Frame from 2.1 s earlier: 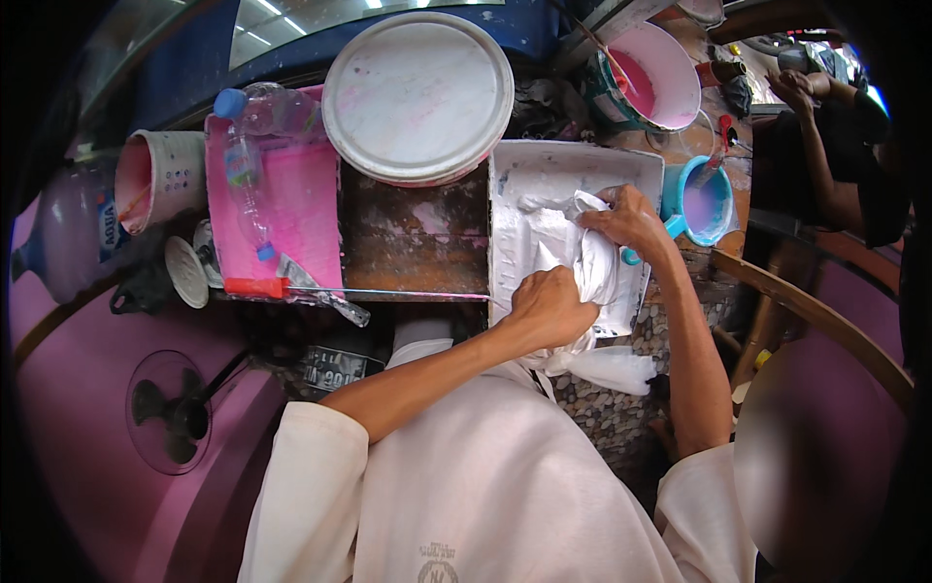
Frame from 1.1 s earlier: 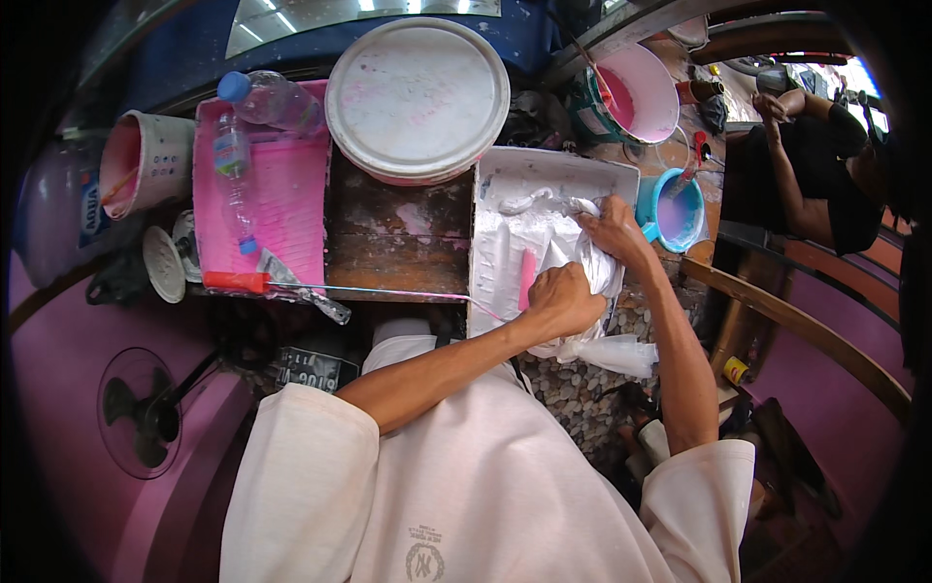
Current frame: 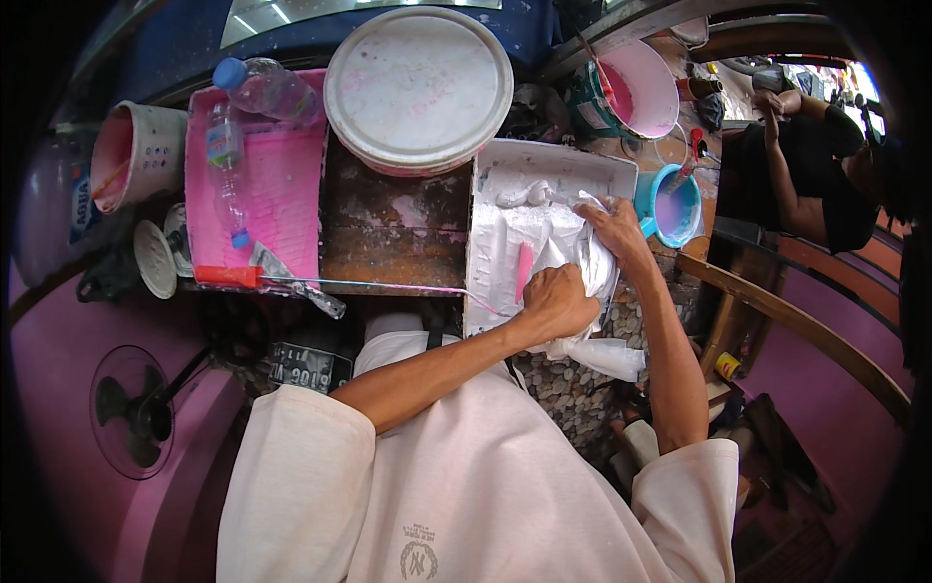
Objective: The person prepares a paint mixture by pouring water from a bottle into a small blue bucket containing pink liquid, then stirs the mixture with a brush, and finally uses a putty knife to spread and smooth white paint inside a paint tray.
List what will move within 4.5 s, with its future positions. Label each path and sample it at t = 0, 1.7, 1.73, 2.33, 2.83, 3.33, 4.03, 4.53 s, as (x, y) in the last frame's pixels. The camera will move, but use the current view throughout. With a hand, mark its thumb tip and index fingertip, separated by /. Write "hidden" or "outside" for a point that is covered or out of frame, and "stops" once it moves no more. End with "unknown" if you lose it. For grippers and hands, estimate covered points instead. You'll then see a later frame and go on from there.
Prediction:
crumpled white cloth: (590, 268) (581, 261) (580, 260) (577, 260) (576, 260) (577, 258) (551, 282) (288, 206)
left hand: (584, 301)/(563, 295) (576, 294)/(552, 289) (576, 289)/(553, 284) (575, 294)/(546, 290) (573, 290)/(545, 284) (583, 286)/(552, 285) (520, 322)/(508, 301) (277, 206)/(270, 177)
right hand: (581, 208)/(587, 209) (588, 196)/(588, 191) (583, 196)/(585, 192) (578, 189)/(575, 189) (573, 194)/(578, 192) (585, 198)/(596, 194) (628, 252)/(630, 241) (258, 202)/(255, 180)

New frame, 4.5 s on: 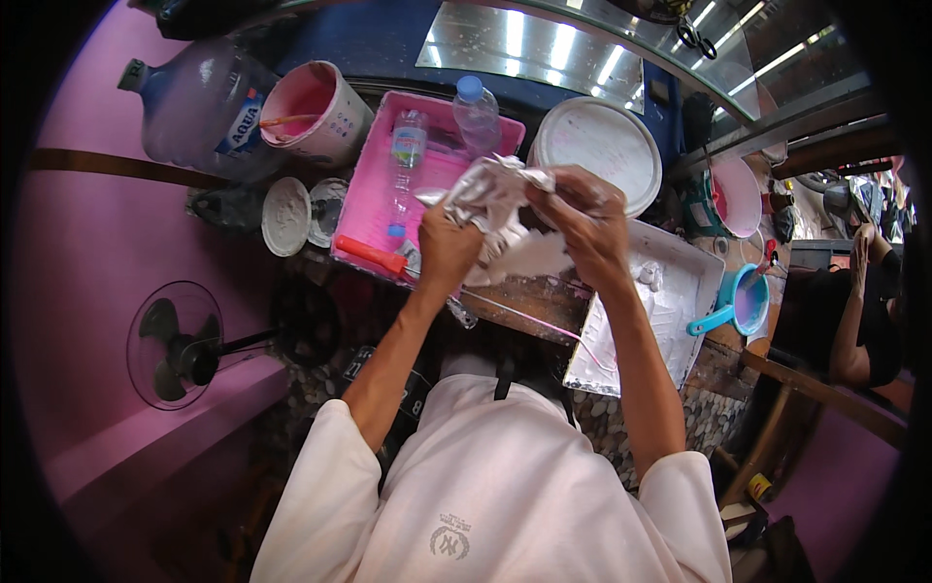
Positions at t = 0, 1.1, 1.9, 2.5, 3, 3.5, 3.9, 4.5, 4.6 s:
crumpled white cloth: (498, 216) (438, 200) stops
small blue bucket with handle: (744, 300) (744, 300) (744, 300) (744, 300) (744, 300) (744, 300) (747, 296) (747, 334) (749, 340)
small paint brush: (760, 270) (760, 270) (760, 270) (760, 270) (760, 270) (760, 270) (756, 275) (751, 313) (754, 315)
left hand: (486, 213)/(484, 192) (383, 248)/(374, 221) (388, 242)/(383, 217) (403, 301)/(397, 280) (401, 364)/(395, 346) (409, 393)/(404, 380) (428, 379)/(424, 364) (438, 370)/(439, 359) (457, 360)/(457, 347)
right hand: (532, 193)/(529, 181) (490, 198)/(487, 176) (543, 267)/(551, 237) (720, 303)/(711, 300) (745, 309)/(750, 317) (726, 316)/(723, 324) (727, 292)/(716, 294) (722, 346)/(712, 353) (723, 353)/(713, 360)

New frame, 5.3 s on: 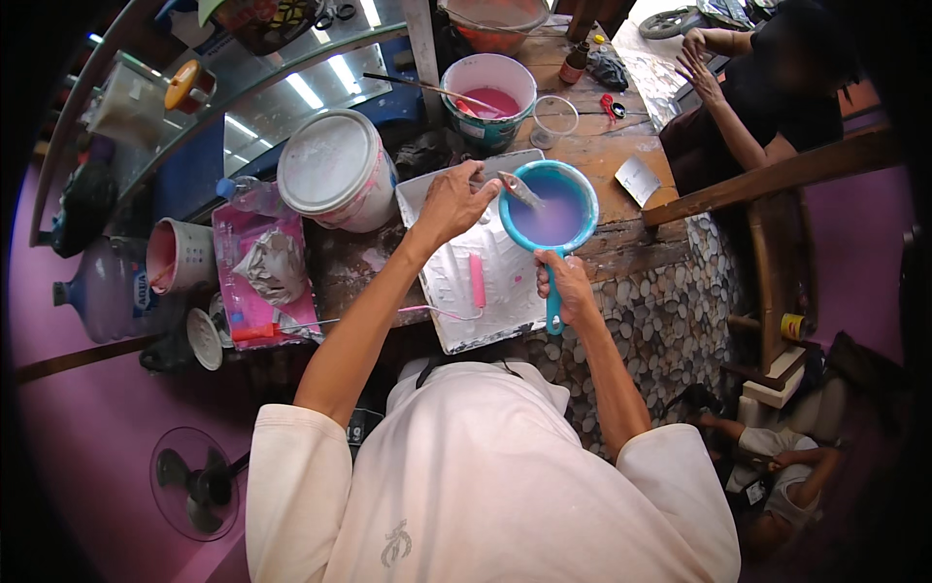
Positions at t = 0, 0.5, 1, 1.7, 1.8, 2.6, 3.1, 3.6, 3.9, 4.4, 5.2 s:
small blue bucket with handle: (549, 208) (525, 210) (518, 207) (515, 208) (516, 207) (604, 199) (609, 207) stops
small paint brush: (517, 189) (516, 187) (514, 190) (507, 194) (507, 192) (586, 172) (598, 179) stops
paint-covered putty knife: (299, 328) (299, 328) (299, 328) (299, 328) (299, 328) (299, 328) (299, 328) (312, 349) (330, 376) (430, 328) (485, 228)
left hand: (495, 184)/(482, 168) (510, 174)/(495, 175) (503, 175)/(489, 174) (496, 179)/(484, 177) (496, 177)/(484, 175) (378, 333)/(374, 332) (317, 345)/(327, 349) (330, 373)/(338, 373) (345, 414)/(351, 415) (426, 373)/(428, 379) (415, 318)/(419, 319)
right hand: (540, 253)/(541, 265) (520, 255)/(523, 266) (516, 250)/(523, 261) (516, 247)/(525, 257) (519, 245)/(526, 255) (601, 235)/(605, 239) (609, 233)/(607, 238) (587, 272)/(599, 258) (532, 266)/(511, 269) (463, 327)/(462, 332) (521, 240)/(525, 235)

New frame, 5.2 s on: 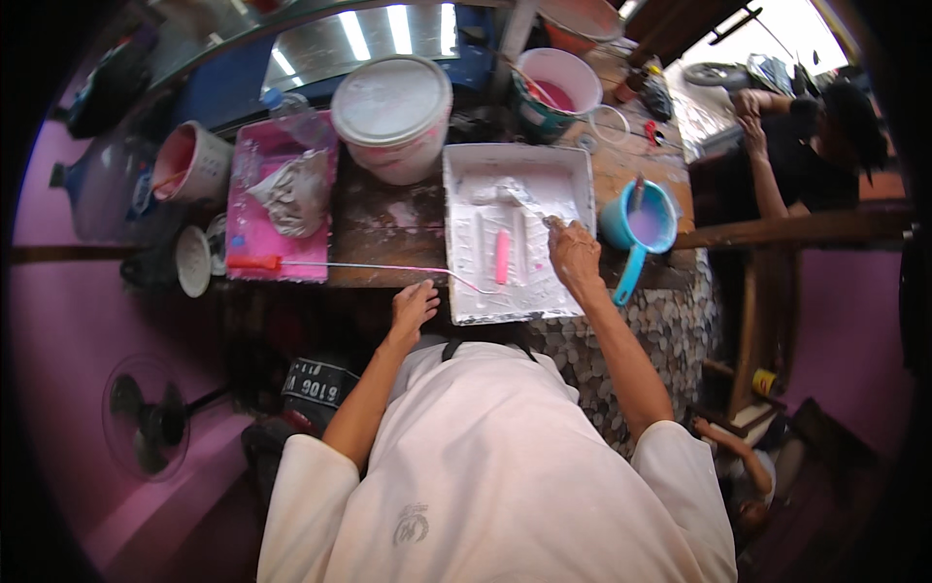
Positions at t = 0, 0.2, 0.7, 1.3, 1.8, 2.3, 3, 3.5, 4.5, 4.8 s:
long paint roller with orange handle: (376, 267) (376, 267) (376, 267) (371, 267) (356, 273) (321, 313) (251, 291) (265, 265) (273, 281) (273, 281)
left hand: (429, 281)/(429, 285) (429, 267)/(432, 269) (421, 271)/(423, 270) (322, 271)/(319, 259) (307, 280)/(311, 272) (275, 352)/(273, 343) (266, 346)/(269, 347) (268, 281)/(269, 282) (446, 316)/(432, 308) (467, 322)/(449, 307)
right hand: (555, 229)/(558, 226) (543, 225)/(540, 217) (549, 220)/(543, 212) (555, 224)/(551, 219) (549, 224)/(544, 218) (559, 224)/(558, 212) (559, 233)/(557, 217) (556, 235)/(554, 220) (543, 222)/(541, 218) (559, 222)/(556, 219)

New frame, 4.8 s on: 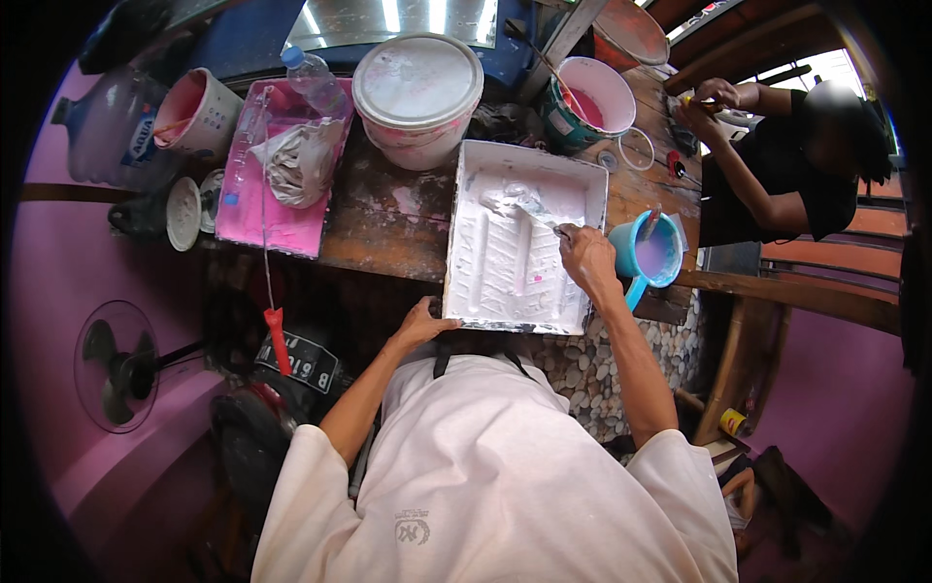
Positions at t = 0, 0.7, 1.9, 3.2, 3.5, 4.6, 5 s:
paint-covered putty knife: (545, 220) (551, 225) (517, 216) (507, 187) (522, 196) (534, 241) (512, 257)
white paint tray: (526, 238) (513, 256) (501, 258) (500, 253) (500, 253) (475, 287) (451, 277)
left hand: (455, 321)/(439, 303) (424, 327)/(420, 313) (429, 323)/(421, 315) (438, 326)/(435, 317) (436, 324)/(437, 318) (408, 323)/(414, 314) (347, 292)/(367, 276)
right hand: (566, 239)/(562, 234) (577, 247)/(572, 238) (531, 178)/(531, 174) (536, 178)/(544, 180) (548, 181)/(555, 183) (576, 243)/(578, 240) (551, 264)/(555, 263)

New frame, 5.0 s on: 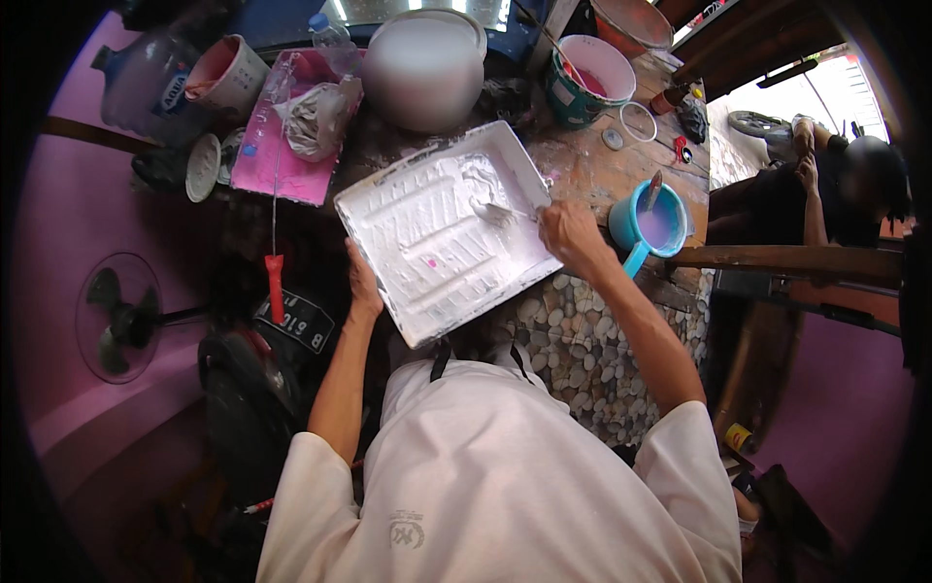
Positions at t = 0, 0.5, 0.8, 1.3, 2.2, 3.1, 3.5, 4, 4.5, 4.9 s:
paint-covered putty knife: (508, 213) (503, 201) (510, 172) (503, 158) (530, 209) (535, 221) (531, 232) (502, 153) (517, 158) (528, 224)
white paint tray: (449, 232) (454, 223) (453, 212) stops
left hand: (348, 240)/(371, 232) (351, 205)/(367, 208) (350, 220)/(374, 216) (354, 208)/(362, 206) (354, 203)/(360, 203) (353, 204)/(360, 202) (353, 204)/(360, 202) (355, 204)/(362, 201) (356, 206)/(364, 209) (357, 208)/(365, 215)
right hand: (547, 221)/(551, 222) (537, 212)/(541, 216) (546, 193)/(550, 196) (534, 173)/(538, 177) (573, 209)/(575, 209) (574, 225)/(572, 223) (565, 230)/(566, 231) (543, 170)/(541, 168) (557, 173)/(560, 176) (561, 238)/(567, 244)

